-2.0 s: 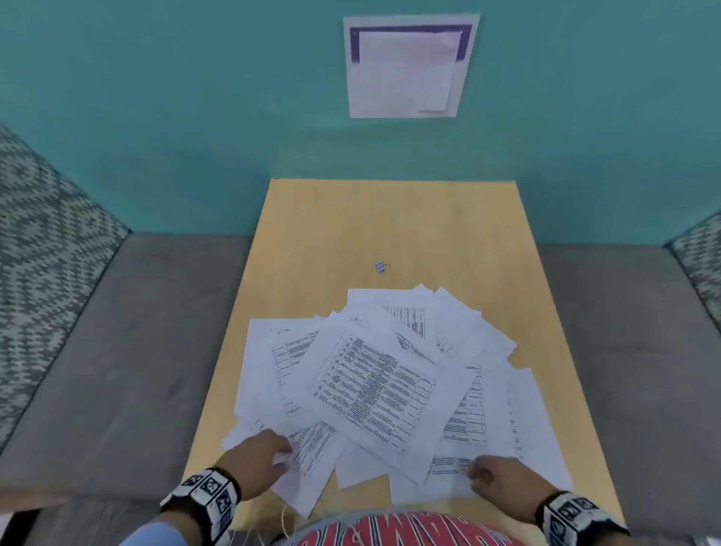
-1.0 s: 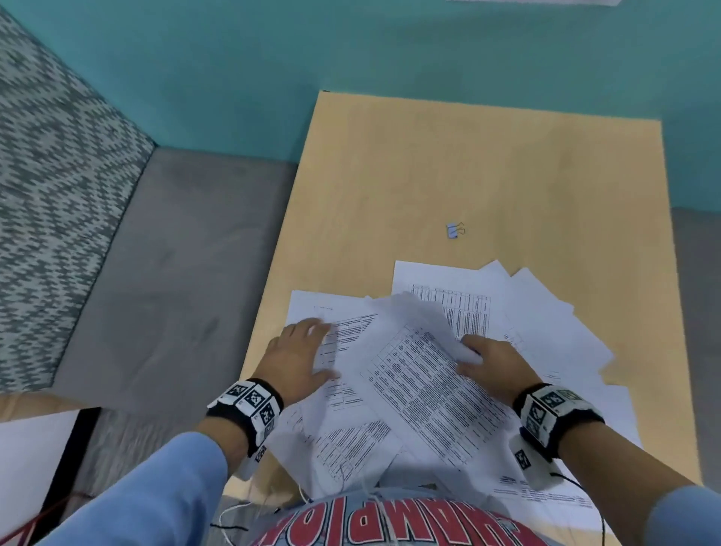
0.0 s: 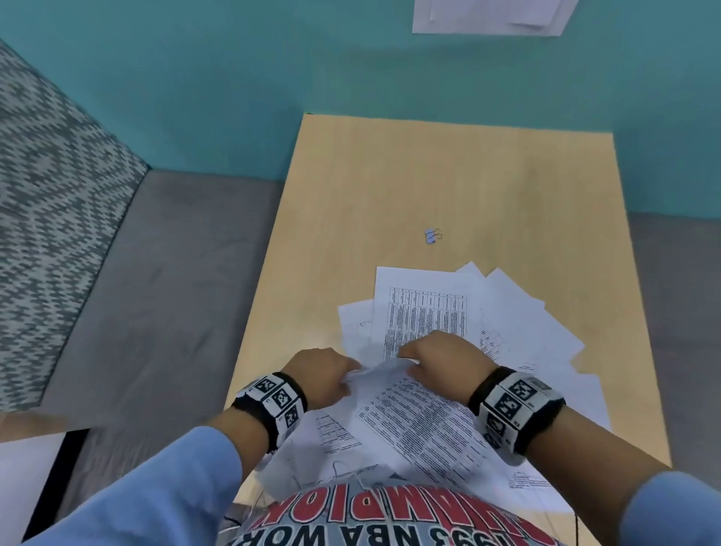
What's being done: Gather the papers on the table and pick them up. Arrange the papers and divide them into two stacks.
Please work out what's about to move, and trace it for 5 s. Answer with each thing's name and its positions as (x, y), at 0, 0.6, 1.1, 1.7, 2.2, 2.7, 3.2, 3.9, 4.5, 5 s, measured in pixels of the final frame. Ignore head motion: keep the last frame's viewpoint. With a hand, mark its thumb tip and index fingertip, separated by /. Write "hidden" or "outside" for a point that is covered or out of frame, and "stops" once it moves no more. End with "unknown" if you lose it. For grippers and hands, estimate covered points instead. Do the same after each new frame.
stack of printed white papers: (406, 422) (390, 432) (390, 377) (410, 356) (430, 341) (434, 315) (432, 289) (462, 283) (454, 316) (455, 328)
left hand: (344, 383)/(353, 376) (332, 401)/(327, 377) (289, 423)/(277, 416) (391, 360)/(372, 330) (373, 314)/(372, 294) (364, 303)/(361, 274) (353, 252)/(347, 224) (405, 335)/(400, 327) (392, 323)/(383, 297) (388, 322)/(386, 300)
right hand: (417, 360)/(414, 369) (411, 376)/(415, 388) (446, 346)/(449, 330) (489, 355)/(489, 321) (534, 357)/(522, 330) (556, 335)/(546, 309) (569, 323)/(552, 293) (550, 352)/(560, 337) (526, 338)/(534, 338) (520, 332)/(525, 346)

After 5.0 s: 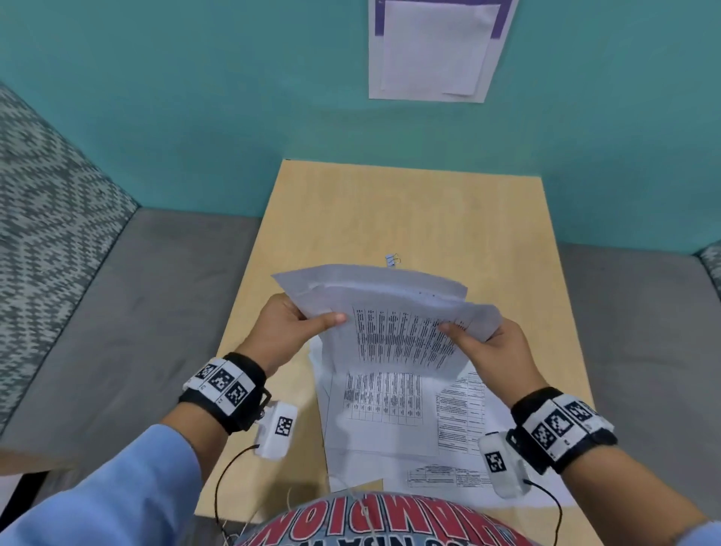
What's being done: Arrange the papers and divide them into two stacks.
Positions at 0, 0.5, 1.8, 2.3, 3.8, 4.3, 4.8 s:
stack of printed white papers: (392, 321) (414, 341) (423, 314) (421, 328) (416, 335) (360, 359) (273, 372)
left hand: (337, 318)/(337, 300) (404, 284)/(414, 257) (371, 315)/(366, 294) (381, 345)/(375, 316) (384, 335)/(379, 327) (331, 353)/(324, 363) (250, 371)/(234, 387)
right hand: (444, 323)/(452, 337) (453, 333)/(463, 347) (458, 329)/(464, 322) (447, 337)/(456, 327) (438, 346)/(435, 361) (408, 345)/(404, 349) (400, 376)/(419, 377)

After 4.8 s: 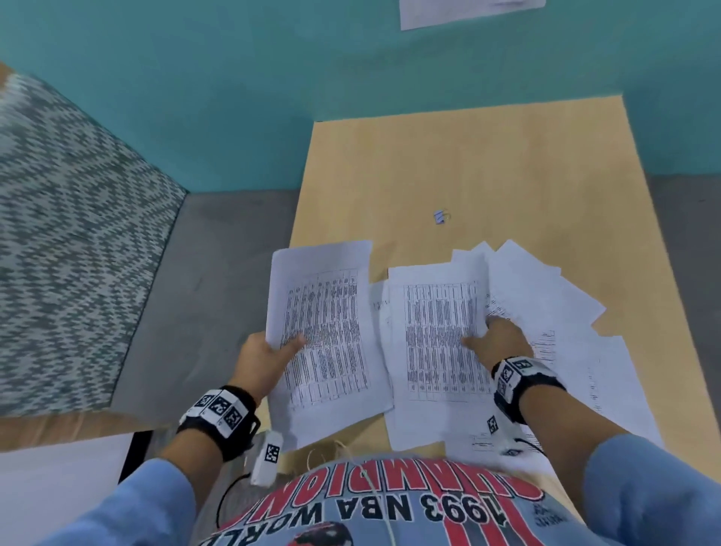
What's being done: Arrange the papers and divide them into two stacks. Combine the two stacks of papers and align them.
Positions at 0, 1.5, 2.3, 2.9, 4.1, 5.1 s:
stack of printed white papers: (327, 340) (327, 354) (347, 332) (323, 353) (327, 335) (485, 309)
left hand: (304, 339)/(291, 356) (305, 352)/(299, 364) (326, 326)/(321, 337) (301, 356)/(294, 375) (310, 331)/(304, 338) (443, 321)/(433, 297)
right hand: (458, 338)/(480, 338) (511, 315)/(521, 314) (560, 357)/(559, 361) (494, 341)/(498, 337) (543, 301)/(541, 280) (526, 324)/(535, 303)

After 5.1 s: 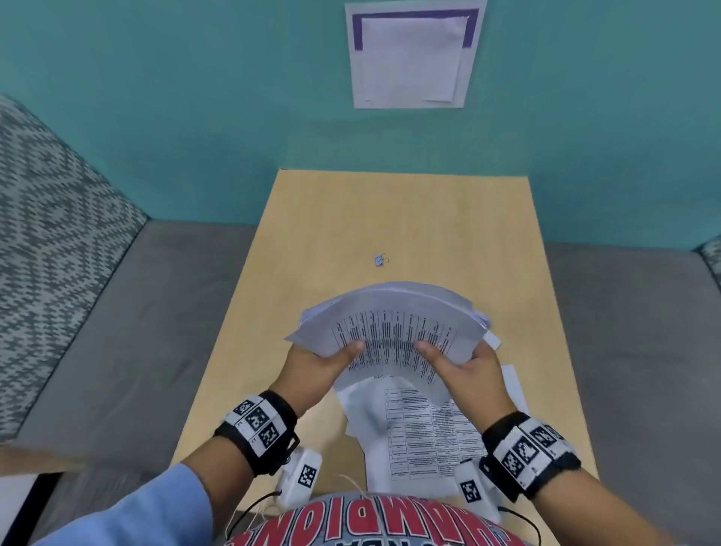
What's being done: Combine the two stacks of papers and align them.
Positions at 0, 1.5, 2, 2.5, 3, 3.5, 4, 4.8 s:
stack of printed white papers: (392, 335) (275, 293) (257, 325) (252, 323) (253, 322) (252, 324) (252, 325) (382, 336)
left hand: (357, 344)/(352, 323) (261, 309)/(258, 299) (235, 340)/(231, 331) (226, 341)/(223, 330) (230, 339)/(226, 327) (225, 339)/(223, 327) (225, 342)/(224, 332) (284, 337)/(282, 328)
right hand: (422, 349)/(432, 332) (445, 426)/(432, 364) (422, 364)/(414, 361) (411, 364)/(398, 356) (411, 339)/(392, 335) (403, 338)/(380, 333) (403, 340)/(380, 343) (452, 335)/(443, 306)

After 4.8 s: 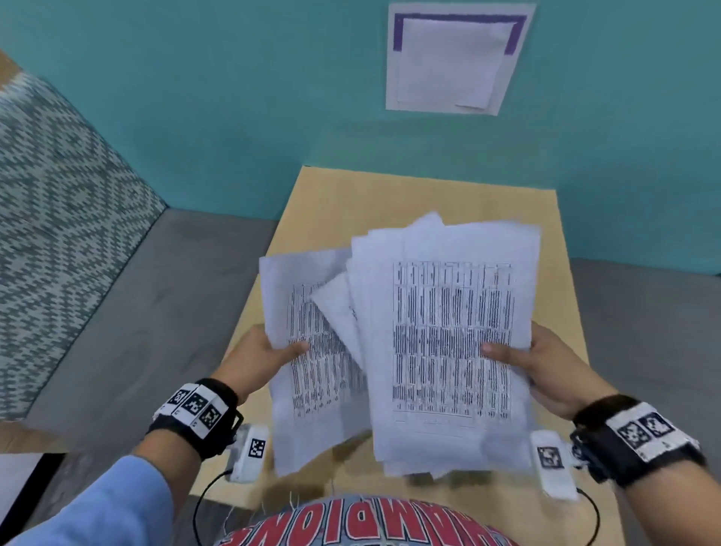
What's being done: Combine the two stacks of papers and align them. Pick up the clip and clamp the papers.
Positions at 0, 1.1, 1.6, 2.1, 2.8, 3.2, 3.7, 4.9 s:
stack of printed white papers: (411, 347) (425, 337) (427, 353) (433, 356) (430, 316) (421, 313) (423, 323) (414, 344)
left hand: (311, 340)/(308, 330) (371, 341)/(365, 316) (378, 343)/(371, 316) (397, 328)/(388, 327) (364, 327)/(368, 325) (358, 320)/(354, 305) (363, 316)/(362, 317) (386, 339)/(392, 321)
right hand: (486, 352)/(476, 320) (473, 356)/(475, 345) (463, 360)/(469, 346) (468, 345)/(461, 342) (495, 349)/(495, 344) (485, 345)/(490, 332) (490, 347)/(481, 334) (440, 351)/(437, 331)

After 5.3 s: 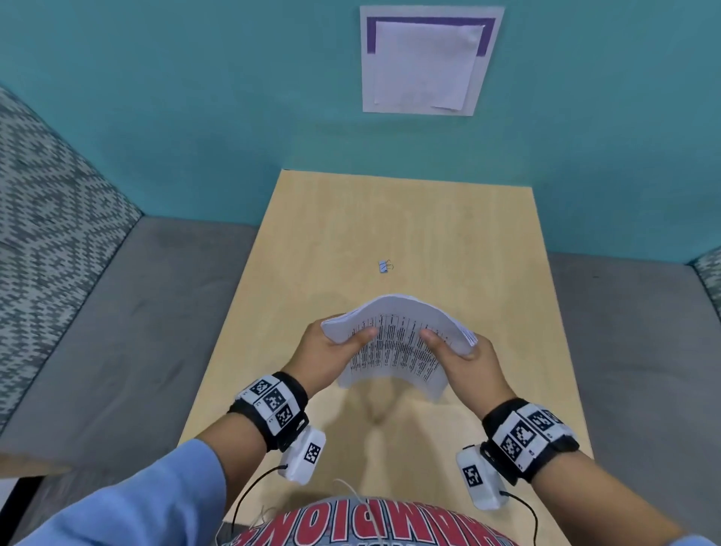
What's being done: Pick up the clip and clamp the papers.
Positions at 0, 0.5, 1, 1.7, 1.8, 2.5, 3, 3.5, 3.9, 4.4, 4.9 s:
stack of printed white papers: (397, 340) (393, 333) (317, 356) (285, 345) (288, 345) (355, 374) (378, 386) (372, 385) (374, 383) stops
small blue binder clip: (384, 267) (384, 267) (384, 267) (382, 275) (386, 291) (487, 354) (482, 349) (461, 348) (467, 333) (456, 320) (457, 322)
left hand: (373, 328)/(375, 322) (370, 331)/(366, 325) (295, 322)/(263, 339) (257, 319)/(258, 328) (261, 317)/(261, 328) (334, 332)/(327, 354) (360, 345)/(358, 352) (352, 342)/(352, 350) (354, 341)/(352, 351) (361, 346)/(345, 359) (352, 343)/(354, 356)
right hand: (425, 332)/(420, 333) (421, 328)/(418, 329) (389, 257)/(389, 279) (384, 268)/(386, 275) (392, 286)/(392, 292) (504, 363)/(491, 352) (498, 353)/(478, 339) (478, 360)/(452, 346) (478, 353)/(474, 326) (453, 341)/(483, 331) (457, 339)/(489, 341)

